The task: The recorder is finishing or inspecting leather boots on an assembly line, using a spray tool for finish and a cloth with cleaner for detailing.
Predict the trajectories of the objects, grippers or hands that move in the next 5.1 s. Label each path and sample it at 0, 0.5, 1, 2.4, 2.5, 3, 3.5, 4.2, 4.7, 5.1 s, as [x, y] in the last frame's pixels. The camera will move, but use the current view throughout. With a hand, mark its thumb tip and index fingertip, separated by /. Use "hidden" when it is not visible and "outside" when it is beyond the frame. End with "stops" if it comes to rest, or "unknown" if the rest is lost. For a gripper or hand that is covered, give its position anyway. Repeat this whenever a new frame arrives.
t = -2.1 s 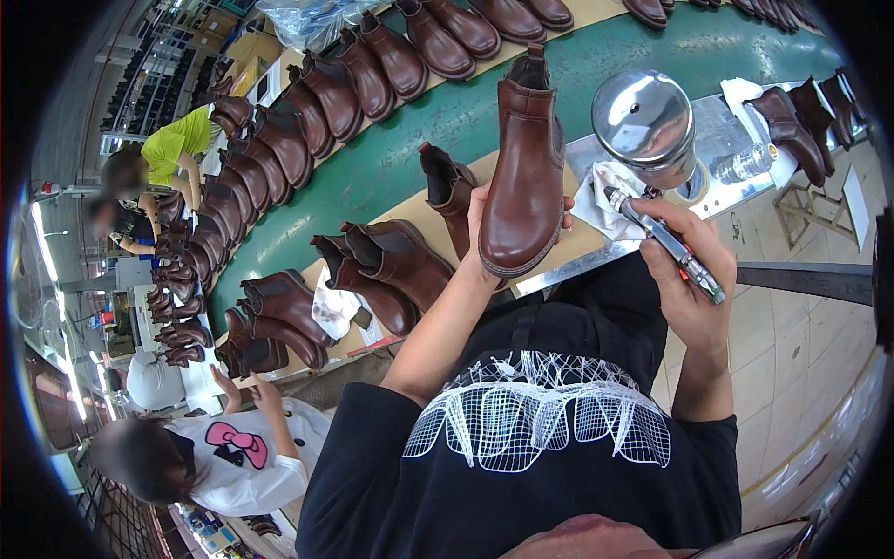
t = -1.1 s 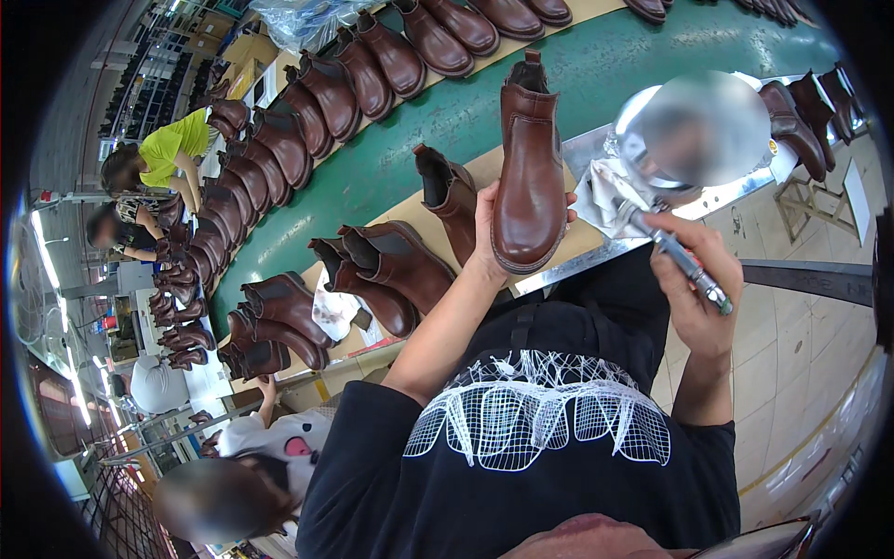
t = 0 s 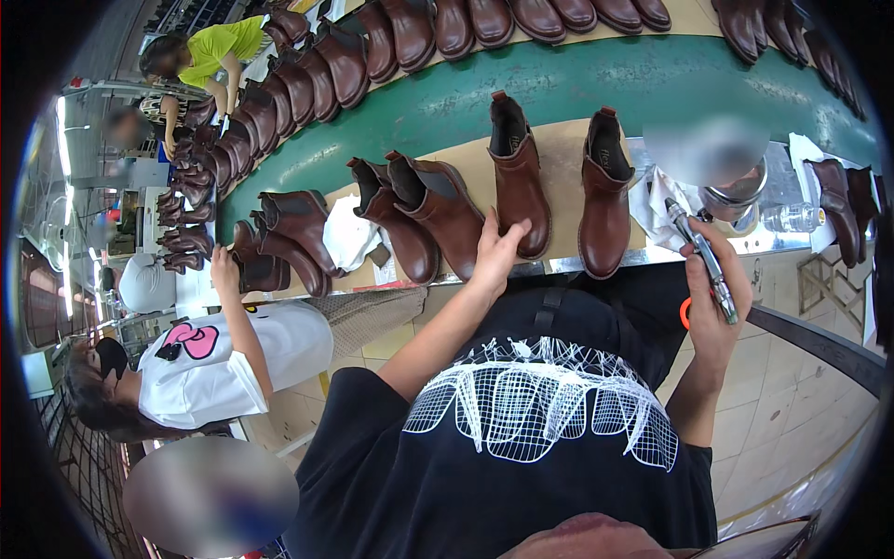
metal spray gun with cup: [710, 235] [715, 256] [695, 259] [658, 245] [655, 248] [675, 249] [675, 240] [695, 248] [679, 257] [660, 262]
brown leather ankle boot: [518, 179] [535, 175] [544, 163] [530, 170] [530, 171] [536, 177] [545, 181] [552, 192] [548, 195] [542, 193]
left hand: [523, 223]/[496, 207] [530, 199]/[527, 201] [534, 173]/[536, 168] [537, 201]/[521, 167] [538, 201]/[523, 170] [526, 199]/[531, 173] [524, 202]/[545, 182] [510, 199]/[562, 187] stops
right hand: [693, 255]/[696, 226] [695, 280]/[701, 253] [677, 296]/[689, 260] [644, 281]/[650, 246] [637, 287]/[645, 253] [648, 289]/[661, 250] [653, 282]/[665, 246] [674, 289]/[689, 254] [660, 300]/[673, 266] [647, 303]/[657, 272]

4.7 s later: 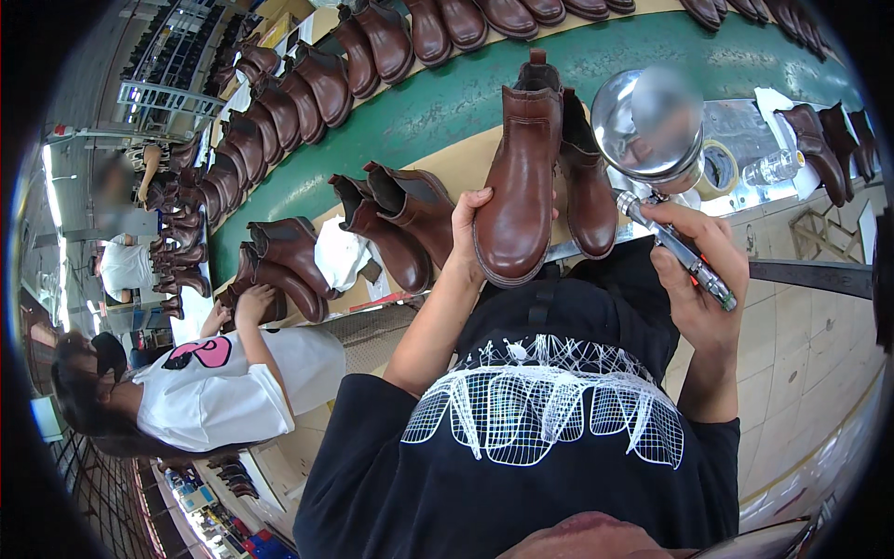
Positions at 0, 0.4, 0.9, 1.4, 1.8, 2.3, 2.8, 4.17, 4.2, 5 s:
metal spray gun with cup: [659, 207] [642, 220] [668, 191] [687, 194] [697, 187] [749, 164] [731, 172] [723, 153] stops
brown leather ankle boot: [588, 186] [588, 186] [588, 186] [588, 186] [588, 186] [588, 186] [588, 186] [588, 186] [588, 186] [677, 17]
brown leather ankle boot: [521, 175] [518, 175] [525, 167] [522, 170] [529, 173] [524, 171] [527, 204] [529, 207] [532, 205] outside
left hand: [484, 190]/[537, 175] [481, 189]/[536, 177] [509, 199]/[519, 178] [508, 199]/[518, 178] [506, 198]/[528, 189] [503, 193]/[515, 183] [517, 217]/[515, 189] [512, 220]/[504, 190] [514, 220]/[505, 190] [534, 189]/[533, 177]
right hand: [648, 254]/[655, 219] [636, 265]/[641, 232] [651, 242]/[658, 202] [669, 225]/[674, 197] [679, 221]/[683, 192] [735, 186]/[737, 165] [722, 186]/[730, 176] [637, 202]/[642, 159] [606, 199]/[606, 145] outside

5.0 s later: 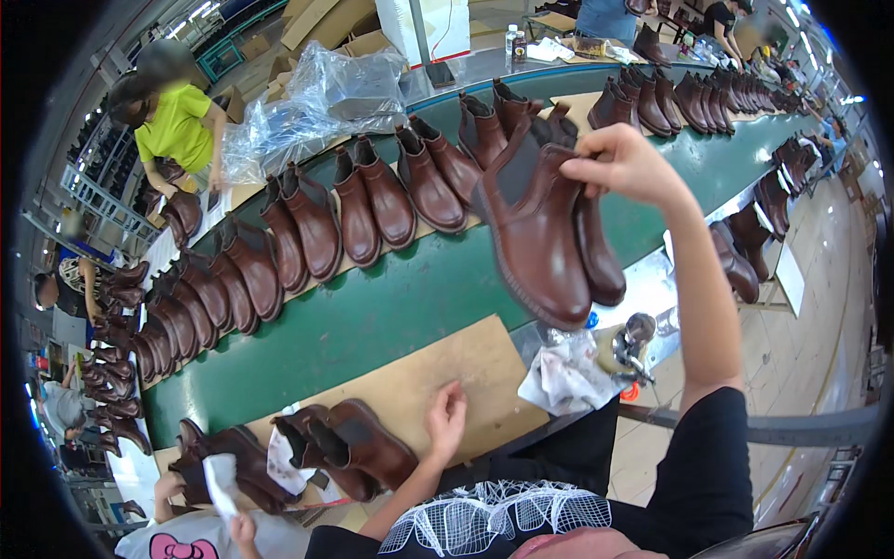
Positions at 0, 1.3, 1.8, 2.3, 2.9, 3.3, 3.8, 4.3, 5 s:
metal spray gun with cup: [631, 352] [631, 352] [631, 352] [631, 352] [631, 352] [635, 346] [672, 350] [623, 483] [517, 548]
brown leather ankle boot: [595, 231] [619, 145] stops
brown leather ankle boot: [535, 224] [592, 158] stops
brown leather ankle boot: [483, 130] [503, 157] [538, 134] [441, 350] [385, 378] [405, 366] [370, 348] [428, 370] [426, 375]
brown leather ankle boot: [517, 109] [522, 142] [583, 156] [514, 420] [478, 409] stops
left hand: [456, 398]/[454, 387] [467, 406]/[463, 395] [462, 397]/[458, 388] [407, 381]/[443, 354] [360, 414]/[380, 396] [393, 454]/[393, 418] [385, 460]/[361, 422] [442, 483]/[415, 441] [448, 498]/[425, 460]
right hand: [567, 171]/[583, 180] [488, 126]/[495, 120] [546, 80]/[558, 81] [464, 369]/[477, 356] [640, 420]/[652, 411] [642, 371]/[646, 359] [662, 366]/[666, 360] [636, 480]/[628, 440] [510, 555]/[510, 530]

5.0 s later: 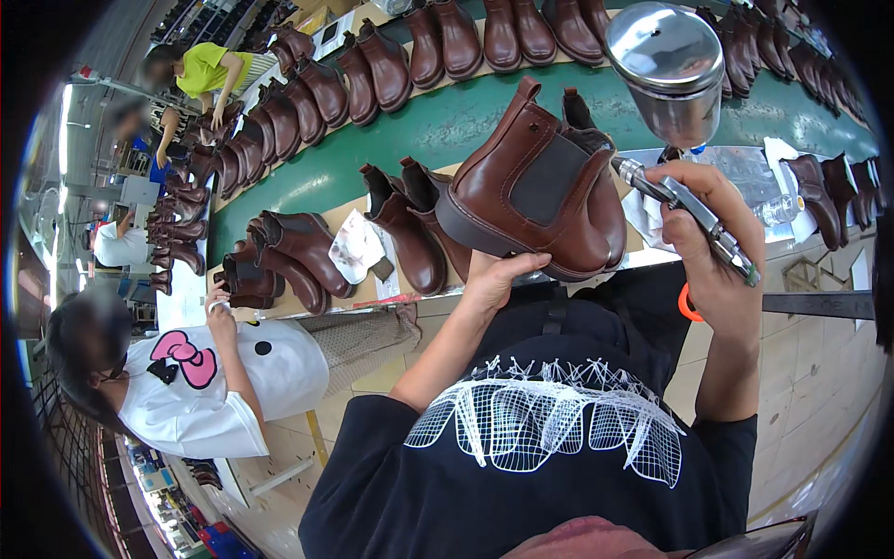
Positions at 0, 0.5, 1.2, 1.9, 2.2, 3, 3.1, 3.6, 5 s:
metal spray gun with cup: [677, 175] [636, 208] [626, 243] [691, 215] [718, 201] [702, 195] [700, 197] [656, 215] [644, 238]
brown leather ankle boot: [531, 189] [527, 184] [516, 182] [535, 190] [537, 195] [480, 212] [481, 213] [499, 229] [501, 222]
left hand: [547, 261]/[531, 215] [549, 254]/[534, 211] [543, 253]/[522, 199] [540, 261]/[529, 206] [534, 261]/[524, 207] [476, 223]/[512, 218] [478, 221]/[515, 218] [502, 228]/[539, 238] [499, 226]/[535, 229]
right hand: [659, 219]/[660, 181] [626, 266]/[631, 226] [621, 299]/[627, 262] [676, 251]/[678, 224] [700, 228]/[699, 203] [697, 224]/[692, 205] [690, 229]/[686, 208] [645, 262]/[645, 226] [635, 277]/[635, 251]

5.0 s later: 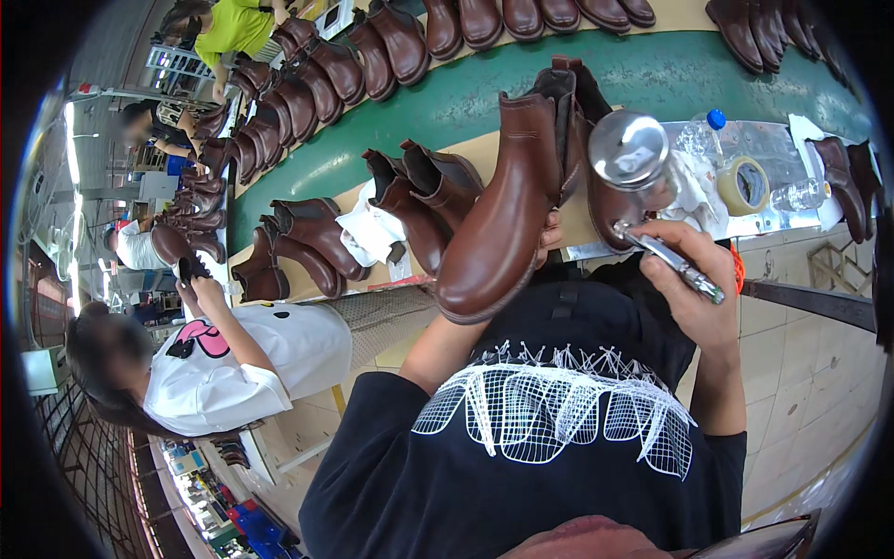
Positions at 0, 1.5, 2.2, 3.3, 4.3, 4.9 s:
metal spray gun with cup: [650, 224] [719, 207] [728, 200] [755, 215] [683, 236] [692, 239]
brown leather ankle boot: [510, 198] [550, 182] [549, 115] stops
brown leather ankle boot: [601, 154] [601, 154] [601, 154] [588, 224] [555, 204] [558, 209]
left hand: [507, 204]/[545, 206] [503, 187]/[529, 176] [588, 209]/[581, 186] [565, 254]/[586, 218] [547, 227]/[562, 202] [527, 238]/[553, 204]
right hand: [644, 264]/[644, 236] [696, 248]/[696, 216] [715, 226]/[712, 204] [744, 258]/[740, 219] [670, 292]/[682, 257] [679, 285]/[688, 258]

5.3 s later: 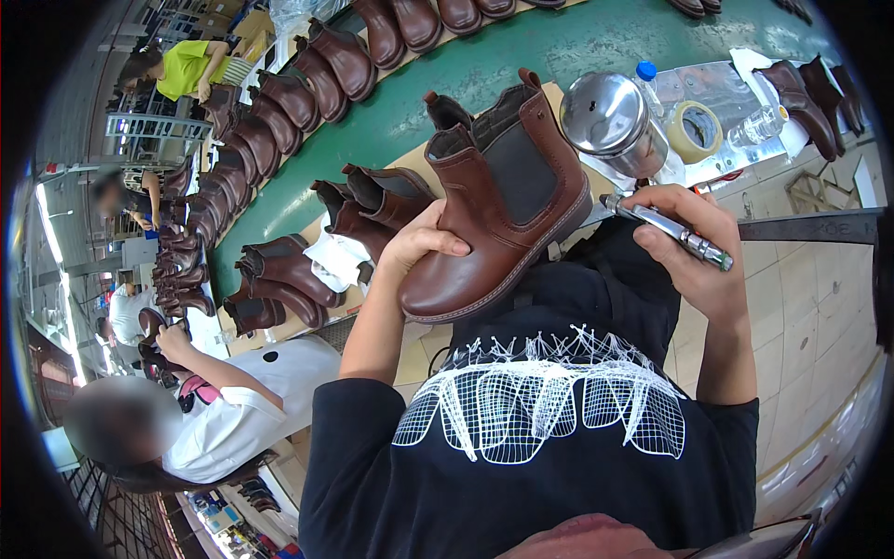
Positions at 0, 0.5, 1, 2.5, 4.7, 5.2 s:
metal spray gun with cup: [640, 189] [638, 177] [638, 145] [620, 194] [679, 172] [722, 143]
brown leather ankle boot: [446, 116] [446, 116] [446, 116] [446, 116] [545, 175] outside
brown leather ankle boot: [496, 207] [502, 218] [507, 219] [490, 200] [554, 163] outside
left hand: [462, 253]/[490, 205] [467, 262]/[498, 213] [473, 265]/[505, 221] [459, 239]/[485, 198] [536, 150]/[503, 145] outside
right hand: [635, 236]/[640, 210] [629, 223]/[635, 195] [629, 192]/[634, 163] [616, 245]/[621, 212] [675, 212]/[677, 190] [715, 179]/[708, 153]

